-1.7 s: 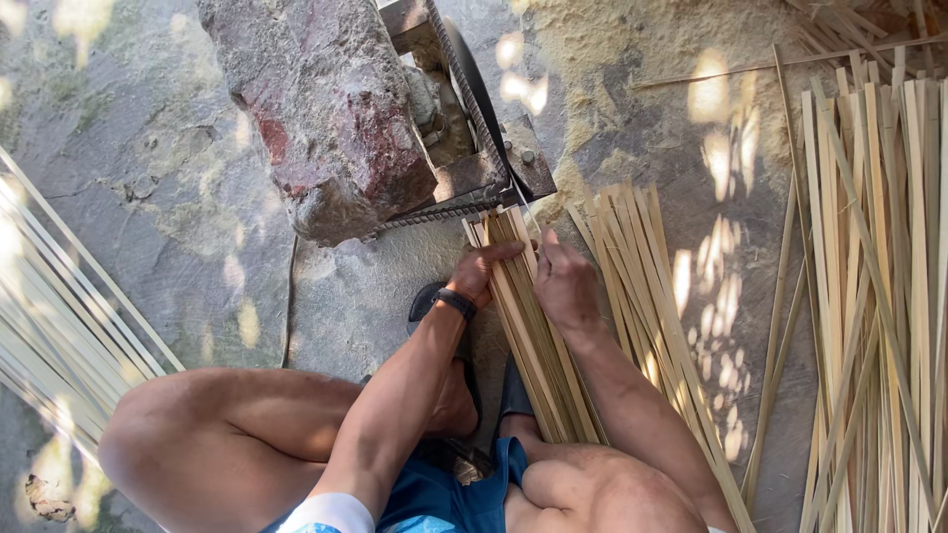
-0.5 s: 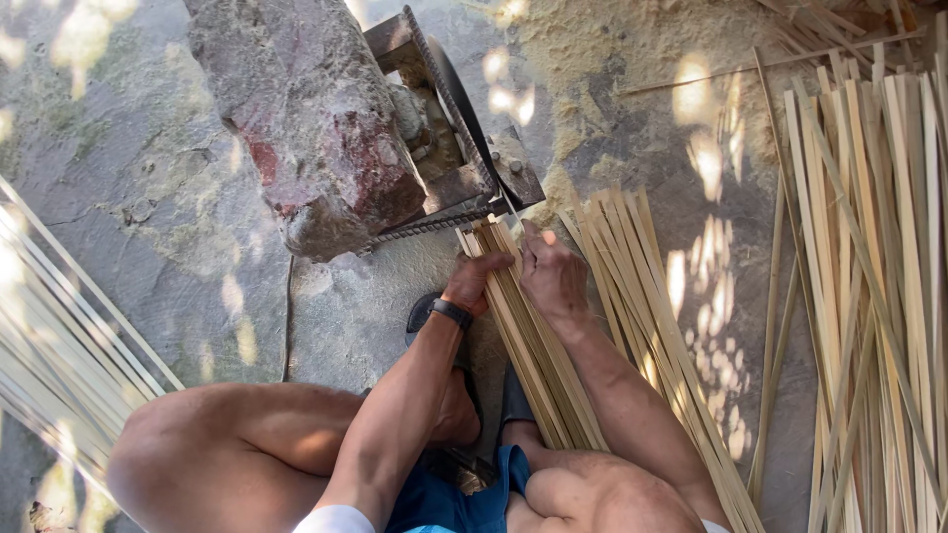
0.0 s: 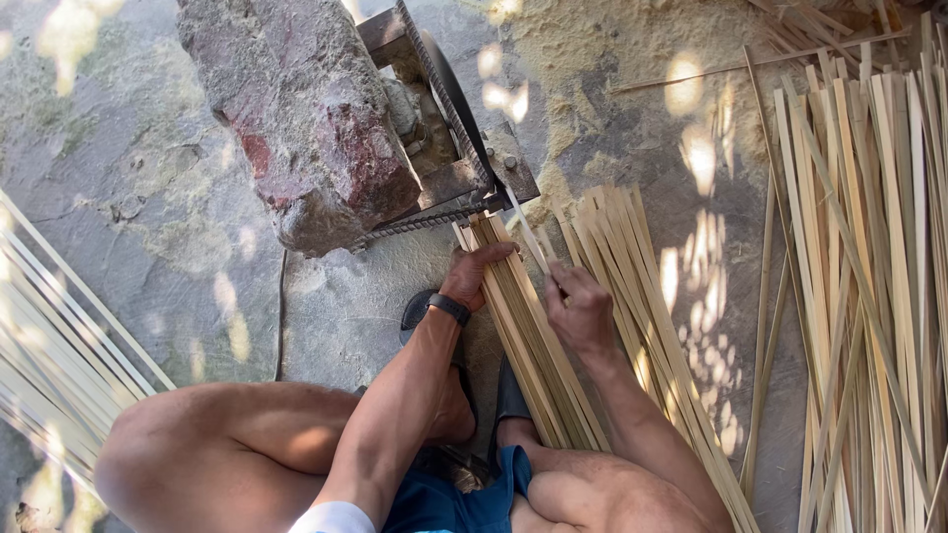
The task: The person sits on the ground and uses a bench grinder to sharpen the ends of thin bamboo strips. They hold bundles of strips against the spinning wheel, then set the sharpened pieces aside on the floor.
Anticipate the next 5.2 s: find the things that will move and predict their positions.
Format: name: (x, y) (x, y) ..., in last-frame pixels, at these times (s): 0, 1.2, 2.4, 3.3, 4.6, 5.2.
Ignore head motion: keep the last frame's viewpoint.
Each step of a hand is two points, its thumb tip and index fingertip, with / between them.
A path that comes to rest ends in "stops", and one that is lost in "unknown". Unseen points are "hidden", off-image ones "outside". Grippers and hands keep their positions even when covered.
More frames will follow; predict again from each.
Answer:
right hand: (542, 279)/(543, 265) (521, 243)/(523, 223) (541, 293)/(552, 271) (534, 257)/(533, 248) (548, 280)/(557, 263) (531, 250)/(533, 238)

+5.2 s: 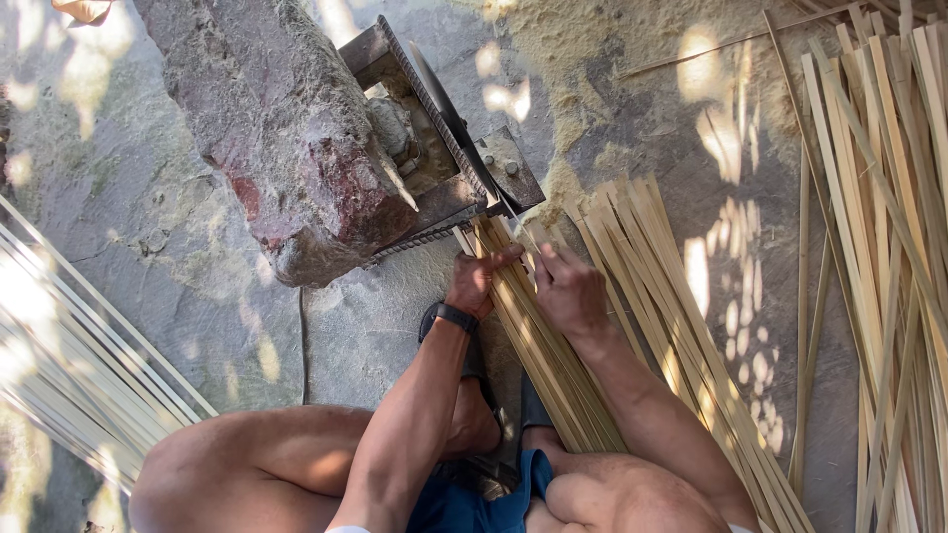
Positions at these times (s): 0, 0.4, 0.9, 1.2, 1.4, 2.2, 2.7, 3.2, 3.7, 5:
right hand: (538, 260)/(539, 246) (552, 288)/(557, 276) (529, 248)/(531, 243) (555, 300)/(573, 281) (561, 304)/(559, 290) (528, 249)/(528, 241) (548, 310)/(557, 290) (535, 260)/(538, 249) (557, 302)/(563, 286) (527, 247)/(529, 234)

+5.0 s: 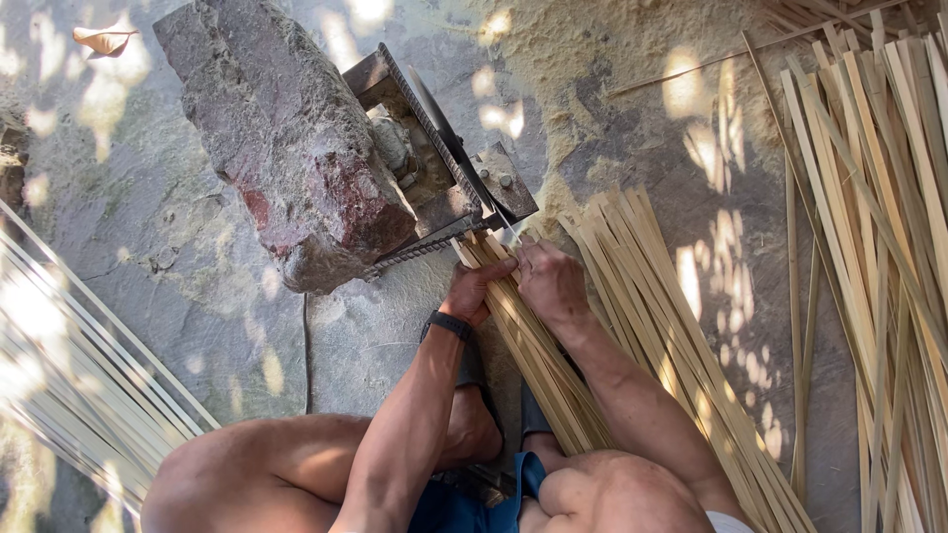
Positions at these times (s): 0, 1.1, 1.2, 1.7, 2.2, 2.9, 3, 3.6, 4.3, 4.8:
right hand: (521, 255)/(523, 243) (542, 318)/(548, 302) (543, 309)/(546, 299) (527, 261)/(527, 249) (552, 304)/(558, 291) (553, 309)/(558, 293) (548, 306)/(548, 296) (545, 281)/(548, 265) (517, 248)/(516, 240) (539, 286)/(538, 273)

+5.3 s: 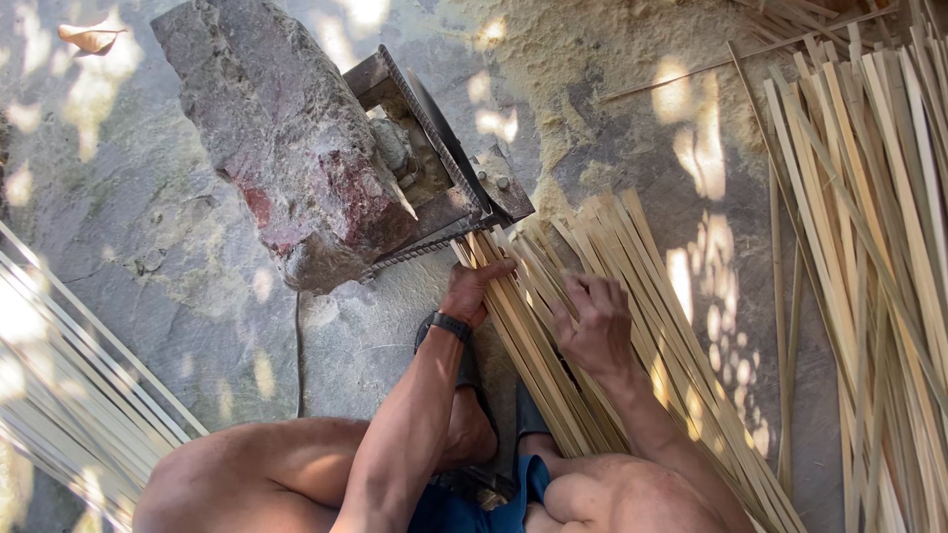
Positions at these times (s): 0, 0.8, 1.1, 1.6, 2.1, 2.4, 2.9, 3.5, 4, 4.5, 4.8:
right hand: (550, 293)/(556, 273) (536, 281)/(541, 268) (542, 302)/(542, 279) (522, 255)/(520, 247) (532, 272)/(531, 261) (534, 274)/(537, 256) (525, 261)/(523, 249) (541, 293)/(542, 281) (540, 282)/(543, 264) (547, 288)/(545, 270) (544, 288)/(546, 275)

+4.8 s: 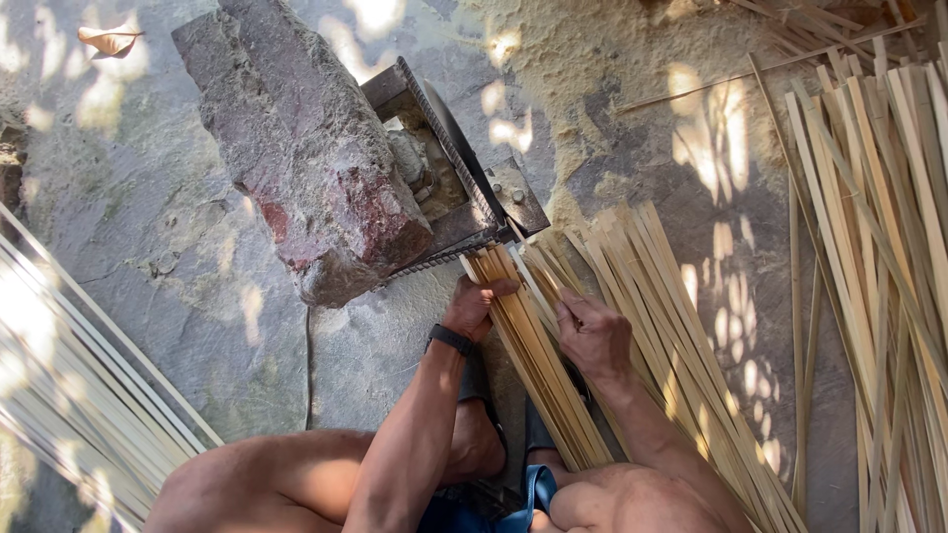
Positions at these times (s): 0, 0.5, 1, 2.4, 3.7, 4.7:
right hand: (557, 304)/(560, 291) (549, 294)/(554, 288) (539, 277)/(537, 271) (556, 296)/(556, 280) (540, 274)/(543, 267) (559, 327)/(561, 306)

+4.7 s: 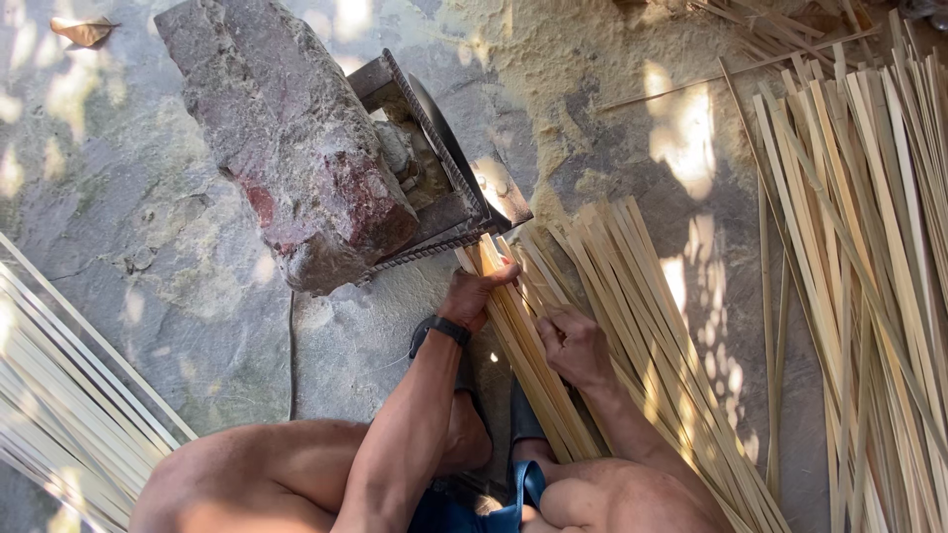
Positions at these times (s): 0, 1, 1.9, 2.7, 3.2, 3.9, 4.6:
right hand: (545, 313)/(546, 293) (523, 269)/(525, 256) (521, 267)/(523, 257) (563, 309)/(562, 293) (542, 290)/(542, 283) (537, 309)/(538, 292) (543, 316)/(547, 295)

